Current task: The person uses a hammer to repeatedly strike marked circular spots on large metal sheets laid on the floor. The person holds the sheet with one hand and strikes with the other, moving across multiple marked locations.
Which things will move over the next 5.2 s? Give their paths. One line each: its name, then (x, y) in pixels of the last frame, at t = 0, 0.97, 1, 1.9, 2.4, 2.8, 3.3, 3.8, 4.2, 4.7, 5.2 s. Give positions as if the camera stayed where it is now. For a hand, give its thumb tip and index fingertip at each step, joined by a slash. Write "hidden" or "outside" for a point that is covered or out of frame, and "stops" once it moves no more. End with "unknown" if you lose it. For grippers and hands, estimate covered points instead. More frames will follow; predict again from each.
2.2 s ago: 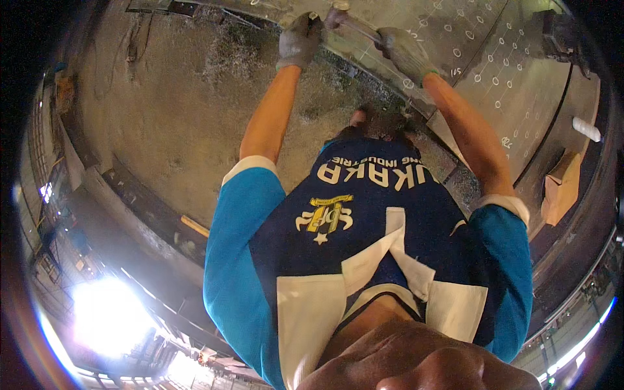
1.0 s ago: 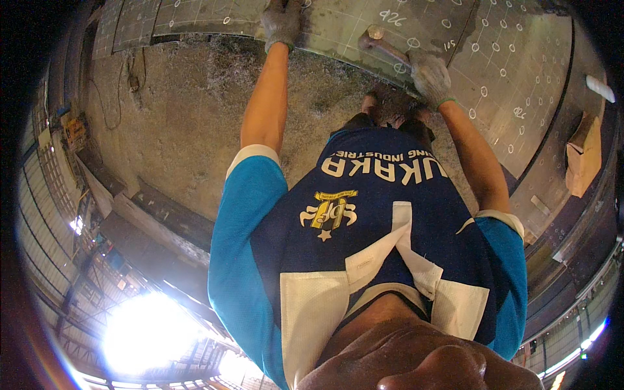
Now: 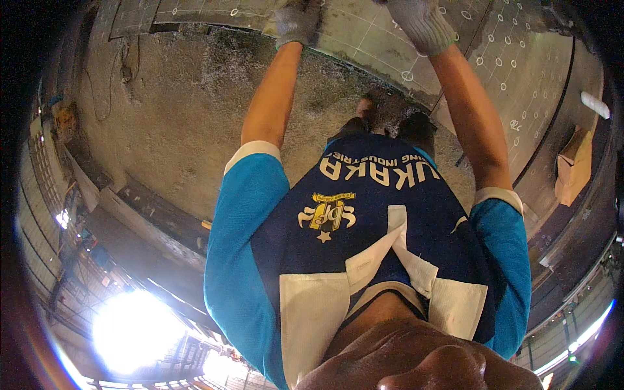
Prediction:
metal-headed hammer: (402, 57) (418, 63) (417, 62) (461, 103) (454, 98) (454, 96) (455, 97) (496, 52) (471, 58) (461, 89) (463, 89)
small steel center punch: hidden outside outside (445, 20) (447, 19) (445, 18) (439, 17) (437, 19) (448, 27) outside outside
left hand: outside outside outside (455, 32)/(448, 33) (458, 29)/(451, 31) (455, 29)/(449, 31) (450, 27)/(442, 23) (440, 28)/(435, 18) (456, 36)/(446, 21) (404, 2)/outside (400, 1)/outside
right hand: outside (438, 93)/(436, 82) (437, 91)/(435, 81) (467, 128)/(470, 115) (454, 138)/(464, 122) (459, 136)/(462, 123) (461, 131)/(463, 117) (503, 81)/(503, 68) (484, 82)/(486, 69) (475, 113)/(473, 102) (479, 114)/(472, 102)

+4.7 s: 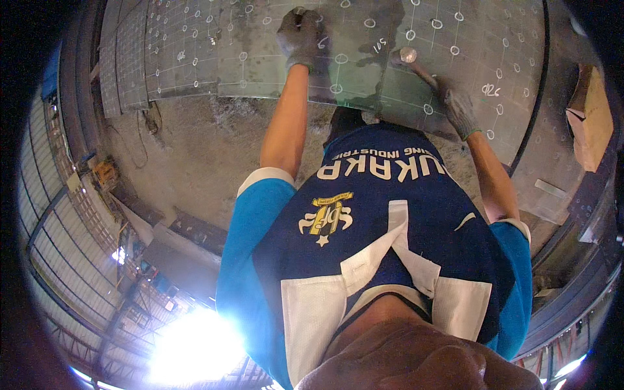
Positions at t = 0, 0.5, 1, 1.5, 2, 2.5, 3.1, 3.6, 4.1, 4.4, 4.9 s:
metal-headed hammer: (418, 69) (419, 69) (405, 58) (346, 5) (415, 57) (409, 57) (400, 36) (420, 39) (437, 43) (431, 44) (429, 47)
small steel center punch: (299, 13) (299, 13) (303, 9) (312, 8) outside outside hidden hidden outside hidden hidden
left hand: (310, 15)/(303, 12) (311, 14)/(304, 12) (312, 12)/(309, 7) (321, 15)/(309, 14) outside outside outside outside outside outside outside
right hand: (443, 90)/(439, 79) (445, 90)/(437, 78) (440, 85)/(434, 71) (369, 4)/outside (436, 83)/(433, 67) (438, 95)/(433, 79) (433, 66)/(426, 47) outside (454, 69)/(456, 62) (451, 78)/(451, 71) (450, 88)/(447, 74)

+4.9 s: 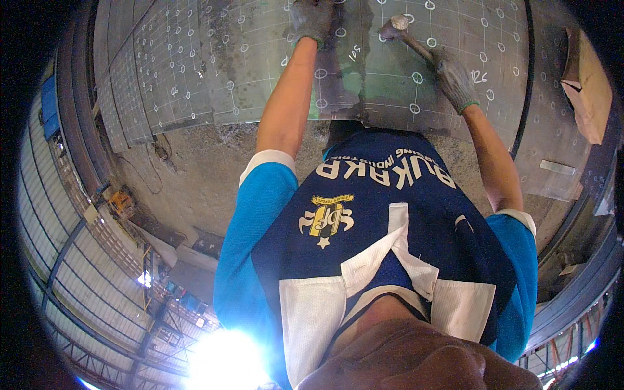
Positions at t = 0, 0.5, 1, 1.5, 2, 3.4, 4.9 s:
metal-headed hammer: (410, 41) (411, 41) (410, 35) (408, 27) (406, 42) outside (398, 30)
small steel center punch: hidden hidden hidden outside (273, 2) outside outside
left hand: outside outside outside outside (282, 4)/(281, 5) (294, 1)/outside outside
right hand: (439, 80)/(434, 65) (435, 74)/(433, 60) outside (431, 50)/(428, 48) (412, 60)/(406, 70) outside (419, 61)/(417, 44)

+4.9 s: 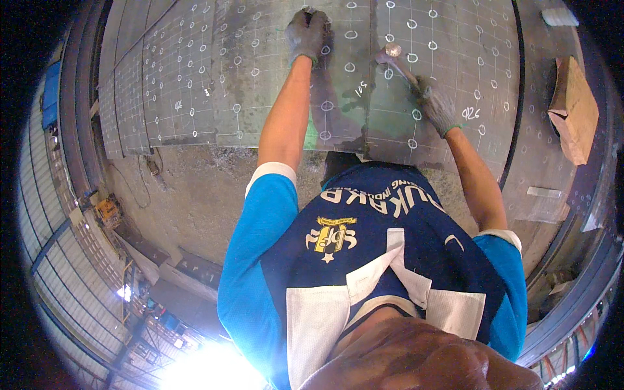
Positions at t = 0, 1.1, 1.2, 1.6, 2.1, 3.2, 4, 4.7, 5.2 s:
metal-headed hammer: (401, 67) (378, 31) (401, 48) (410, 61) (410, 63) outside (426, 48) (426, 53) (422, 49)
small steel center punch: (309, 13) (314, 10) (300, 9) outside outside outside outside outside outside
left hand: (322, 16)/(314, 17) (323, 15)/(315, 13) (317, 11)/(312, 11) outside outside outside outside outside outside
right hand: (418, 98)/(416, 82) (399, 50)/(399, 42) (418, 69)/(418, 59) (432, 88)/(430, 76) (432, 88)/(427, 78) outside (436, 77)/(438, 66) stops

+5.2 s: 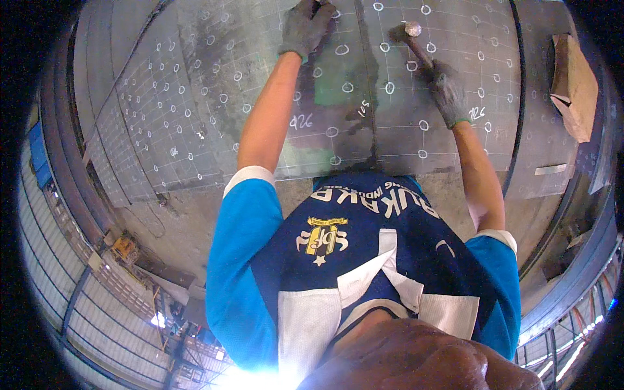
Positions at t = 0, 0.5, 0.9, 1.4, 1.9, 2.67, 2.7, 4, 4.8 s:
metal-headed hammer: (414, 47) (387, 2) (394, 12) (403, 33) (404, 34) (373, 34) (361, 31) (397, 38) (397, 39)
small steel center punch: (317, 5) (322, 3) (296, 8) (260, 24) (261, 29) (272, 24) (269, 24) (275, 6) hidden
left hand: (328, 4)/outside (330, 6)/outside (309, 8)/(310, 4) (274, 20)/(277, 20) (274, 21)/(271, 20) (281, 19)/(281, 15) (280, 21)/(279, 16) outside/(292, 2) outside
right hand: (431, 75)/(433, 65) (383, 0)/outside (408, 38)/(411, 40) (424, 62)/(421, 49) (424, 59)/(419, 47) (404, 57)/(399, 44) (392, 51)/(388, 38) (418, 66)/(416, 52) (417, 68)/(414, 52)

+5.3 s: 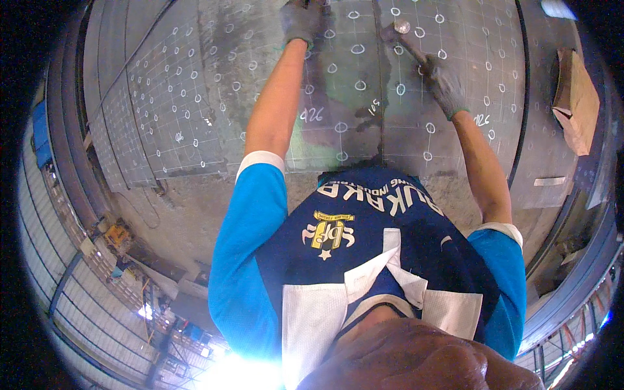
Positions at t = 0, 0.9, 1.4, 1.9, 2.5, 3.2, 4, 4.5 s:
metal-headed hammer: (409, 46) (372, 9) (414, 39) (412, 40) (414, 40) (412, 38) stops
right hand: (425, 70)/(423, 60) (400, 34)/(396, 23) (434, 63)/(434, 56) (431, 65)/(434, 60) (433, 64)/(435, 59) outside (432, 61)/(432, 53) (432, 58)/(430, 48)

